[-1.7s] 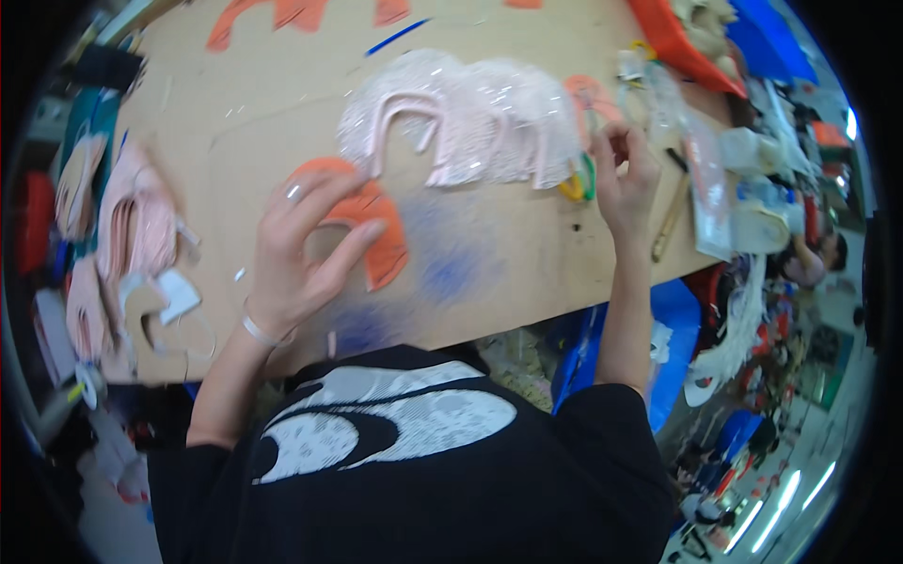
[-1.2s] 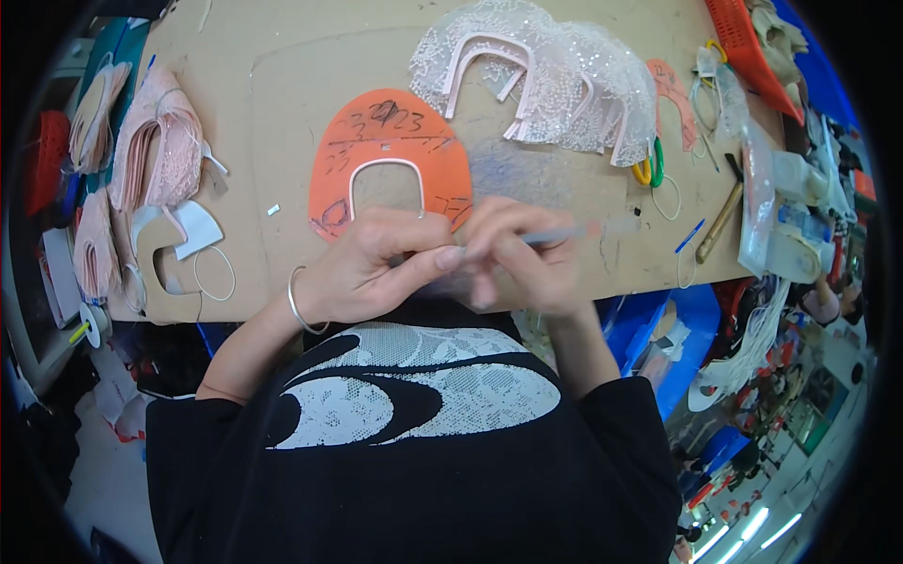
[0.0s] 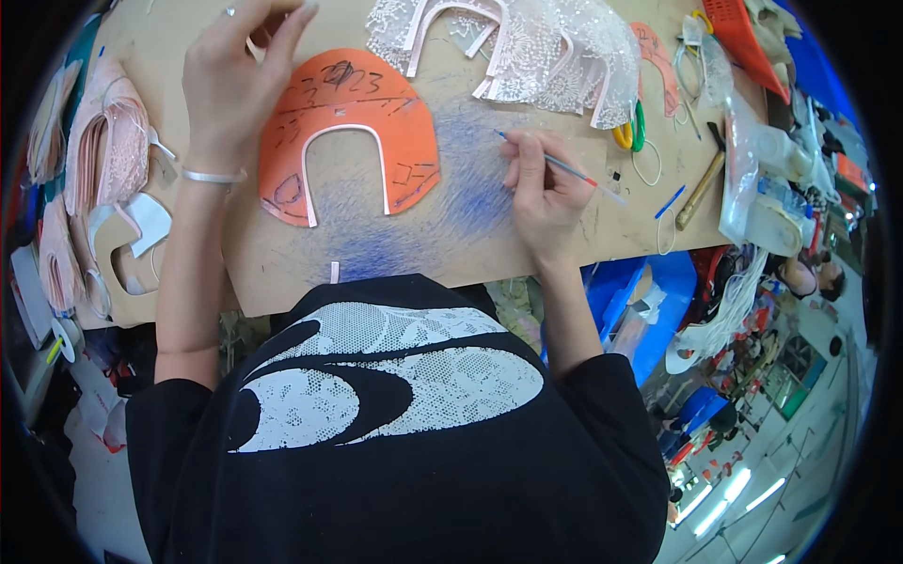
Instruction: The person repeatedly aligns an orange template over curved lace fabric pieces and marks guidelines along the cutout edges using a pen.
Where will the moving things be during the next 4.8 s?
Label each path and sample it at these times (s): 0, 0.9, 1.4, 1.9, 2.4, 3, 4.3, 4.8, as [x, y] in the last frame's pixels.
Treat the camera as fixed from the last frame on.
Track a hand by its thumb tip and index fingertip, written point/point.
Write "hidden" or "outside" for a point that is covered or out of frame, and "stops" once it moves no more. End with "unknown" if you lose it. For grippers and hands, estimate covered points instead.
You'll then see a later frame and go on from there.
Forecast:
orange U-shaped template: [347, 99] [349, 120] [350, 104] [348, 103] [353, 99] [351, 99] [647, 60] [733, 79]
pen with blue tip: [557, 164] [575, 165] [529, 164] [502, 172] [483, 88] [409, 158] [680, 173] [726, 188]
stack of lace pieces: [515, 49] [515, 49] [515, 49] [515, 49] [515, 49] [515, 49] outside outside
curved lace piece with pink trim: [344, 127] [344, 127] [344, 127] [344, 127] [344, 127] [344, 127] [618, 81] [569, 47]
left hand: [307, 43]/[313, 9] [400, 198]/[412, 149] [409, 204]/[416, 154] [412, 204]/[417, 150] [416, 207]/[416, 153] outside outside outside
right hand: [526, 138]/[511, 141] [540, 152]/[528, 157] [474, 157]/[462, 161] [453, 160]/[445, 165] [440, 86]/[436, 86] [383, 117]/[427, 89] [666, 114]/[672, 105] [745, 129]/[737, 109]

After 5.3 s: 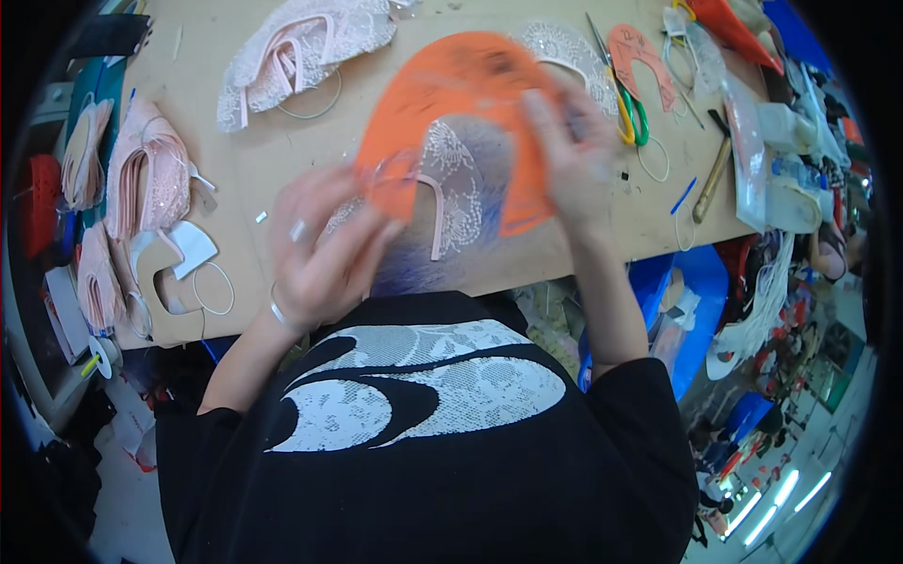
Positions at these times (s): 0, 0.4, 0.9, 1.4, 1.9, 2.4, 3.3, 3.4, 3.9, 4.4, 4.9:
orange U-shaped template: [459, 85] [404, 142] [408, 149] [408, 147] [408, 145] [401, 157] [495, 47] [558, 16] [725, 45] [409, 134] [403, 131]
pen with blue tip: [600, 168] [466, 185] [538, 219] [547, 195] [523, 148] [483, 183] [612, 119] [659, 119] [570, 131] [474, 155] [527, 199]
curved lace piece with pink trim: [430, 169] hidden hidden hidden hidden [403, 186] [502, 102] [545, 65] [563, 54] stops
left hand: [395, 231]/[392, 208] [454, 250]/[463, 188] [454, 256]/[464, 191] [455, 255]/[462, 191] [457, 255]/[461, 190] [342, 48]/outside [378, 224]/[377, 211] [392, 233]/[396, 221] [519, 140]/[534, 86] [451, 246]/[461, 170] [444, 247]/[458, 189]
right hand: [529, 98]/[527, 76] [459, 164]/[460, 118] [498, 208]/[490, 212] [492, 194]/[492, 199] [476, 151]/[474, 154] [454, 167]/[465, 140] [572, 68]/[567, 61] [617, 53]/[612, 48] [724, 86]/[715, 81] [459, 141]/[455, 117] [499, 187]/[489, 189]

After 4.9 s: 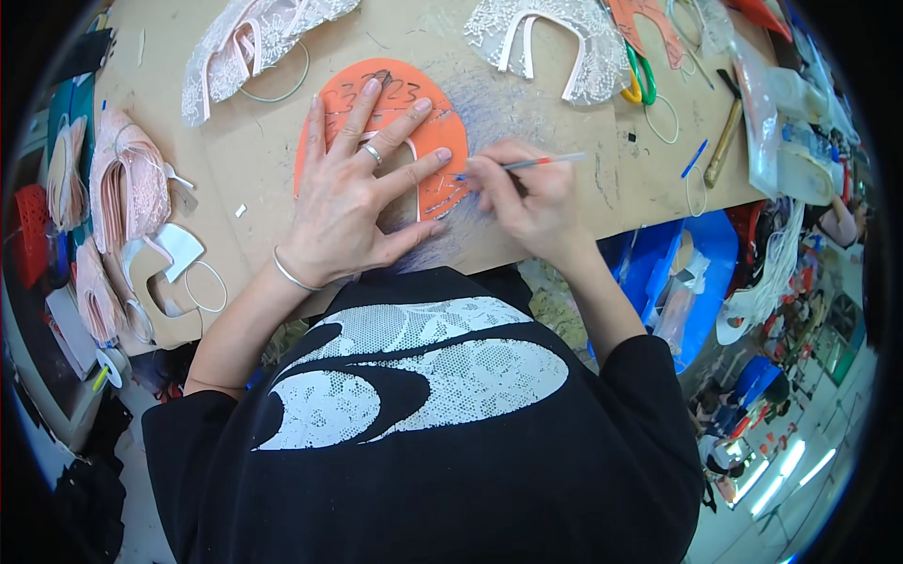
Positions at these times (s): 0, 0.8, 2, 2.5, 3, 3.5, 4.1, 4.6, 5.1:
orange U-shaped template: [381, 102] [384, 103] [354, 141] outside [398, 99] [394, 113] [399, 115] [399, 114] [384, 120]
pen with blue tip: [522, 165] [497, 107] [427, 138] [453, 148] [480, 159] [613, 146] [520, 182] [507, 109] [474, 132]
curved lace piece with pink trim: [413, 155] [413, 155] [367, 191] [559, 11] stops
curved lace piece with pink trim: hidden hidden outside outside [407, 153] stops
left hand: [436, 221]/[446, 158] [434, 219]/[446, 163] outside [215, 25]/[209, 3] [403, 260]/[364, 172] [440, 234]/[444, 157] [430, 231]/[437, 159] [430, 231]/[437, 158] [280, 32]/outside
right hand: [490, 153]/[479, 156] [463, 102]/[457, 108] [393, 137]/[399, 111] [667, 14]/[671, 4] [446, 116]/[440, 82] [579, 129]/[551, 115] [480, 178]/[477, 182] [472, 112]/[464, 108] [422, 145]/[459, 126]

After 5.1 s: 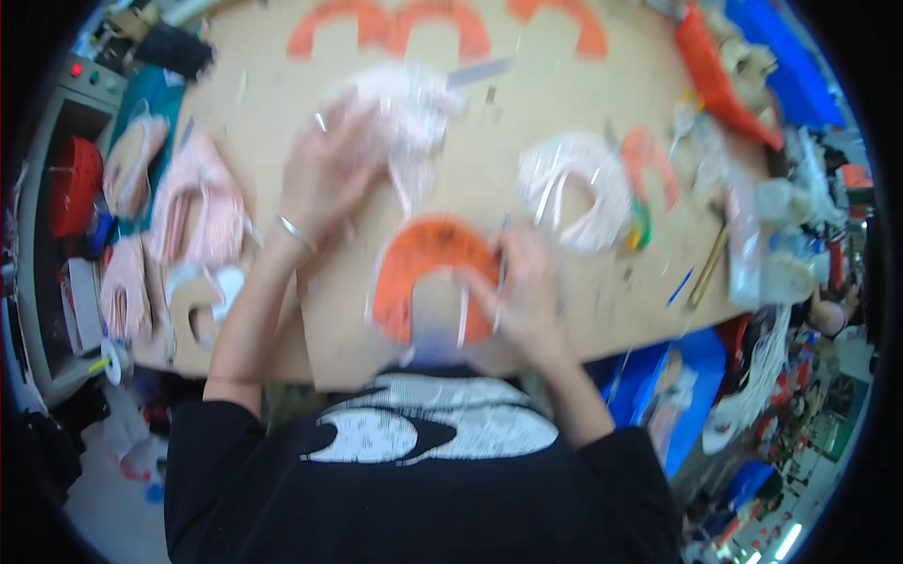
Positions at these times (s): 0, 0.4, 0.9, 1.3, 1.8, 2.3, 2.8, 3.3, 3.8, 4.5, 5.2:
orange U-shaped template: [437, 247] [500, 181] [488, 102] [413, 133] [551, 136] [466, 249] [461, 228] [446, 234] [408, 235] [408, 235] [423, 245]
pen with blue tip: [502, 268] hidden hidden hidden hidden [566, 301] [538, 270] [528, 279] hidden hidden [505, 259]
curved lace piece with pink trim: [440, 272] [496, 236] [553, 166] stops
curved lace piece with pink trim: hidden hidden [350, 119] [324, 208] [397, 275] stops
left hand: [377, 154]/[380, 114] [380, 173]/[380, 149] [356, 146]/[362, 141] [338, 185]/[340, 171] [375, 230]/[359, 144] [164, 139]/[221, 9] [225, 227]/[281, 108] [187, 277]/[218, 137] [151, 370]/[146, 228] [143, 415]/[99, 310] [234, 414]/[186, 333]
right hand: [463, 272]/[493, 262] [530, 208]/[547, 188] [522, 126]/[512, 109] [436, 146]/[422, 144] [598, 173]/[588, 170] [534, 254]/[530, 247] [504, 244]/[503, 230] [489, 256]/[486, 235] [799, 373]/[825, 290] [800, 251]/[790, 197] [466, 261]/[489, 230]

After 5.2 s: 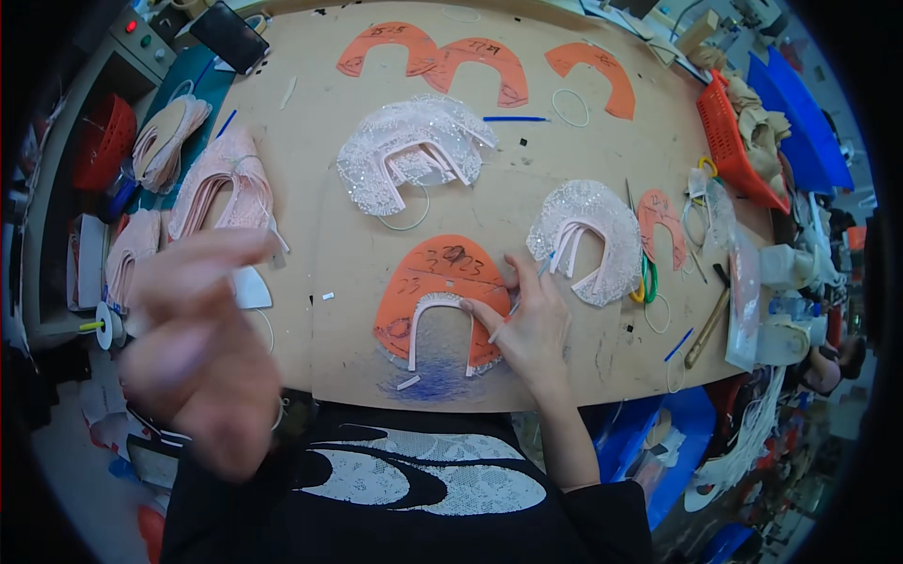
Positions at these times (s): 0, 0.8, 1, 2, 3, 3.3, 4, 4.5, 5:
orange U-shaped template: [446, 271] [445, 282] [448, 281] [448, 278] [616, 186] [670, 192] [428, 251] [418, 267] [423, 270]
pen with blue tip: [522, 296] [553, 328] [581, 335] [534, 302] [652, 296] [683, 294] [529, 365] [501, 288] [469, 281]
curved lace piece with pink trim: [443, 300] [443, 300] [443, 300] hidden [572, 227] [579, 209] stops
curved lace piece with pink trim: hidden hidden hidden hidden [418, 143] [452, 280] [474, 325] stops
left hand: [236, 426]/[197, 330] [467, 370]/[484, 315] [468, 368]/[488, 315] [472, 369]/[486, 317] [373, 158]/[381, 124] [439, 311]/[456, 276] [423, 333]/[440, 274] [385, 342]/[382, 271] [380, 343]/[388, 308]
right hand: [483, 293]/[510, 265] [539, 280]/[532, 268] [553, 327]/[539, 323] [509, 290]/[502, 297] [640, 224]/[643, 216] [696, 249]/[696, 237] [479, 307]/[527, 234] [469, 274]/[486, 239] [545, 222]/[532, 190]

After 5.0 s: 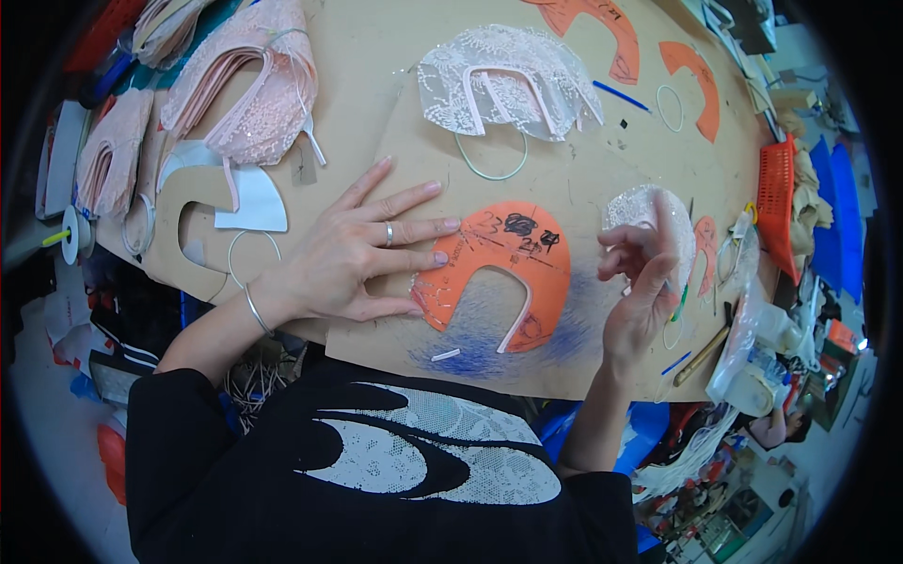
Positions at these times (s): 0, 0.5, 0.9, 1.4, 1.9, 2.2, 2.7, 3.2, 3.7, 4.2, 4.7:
orange U-shaped template: [508, 240] [496, 232] [497, 239] [496, 236] [492, 241] [664, 204] [564, 230] [507, 231] [497, 229] [498, 228] [511, 233]
pen with blue tip: [542, 260] [512, 244] [518, 275] [536, 277] [561, 287] [563, 286] [568, 286] [572, 285] [549, 226] [516, 230] [488, 292]
curved lace piece with pink trim: [514, 289] [514, 289] [514, 289] [514, 289] [514, 289] [632, 240] [647, 217] stops
curved lace piece with pink trim: hidden hidden hidden hidden hidden [510, 74] [505, 263] [505, 263] [505, 263] [505, 263] hidden
left hand: [418, 301]/[438, 262] [412, 294]/[432, 268] [409, 287]/[439, 263] [410, 288]/[436, 262] [490, 68]/[497, 51] [491, 65]/[493, 47] [445, 302]/[467, 222] [429, 309]/[456, 259] [435, 307]/[443, 268] [433, 305]/[436, 269] [429, 301]/[445, 265]
right hand: [659, 242]/[646, 196] [469, 227]/[470, 229] [451, 264]/[451, 265] [468, 277]/[468, 264] [505, 278]/[542, 244] [699, 244]/[703, 232] [616, 262]/[636, 230] [544, 255]/[566, 221] [520, 211]/[499, 208] [477, 219]/[479, 225] [441, 276]/[434, 278]

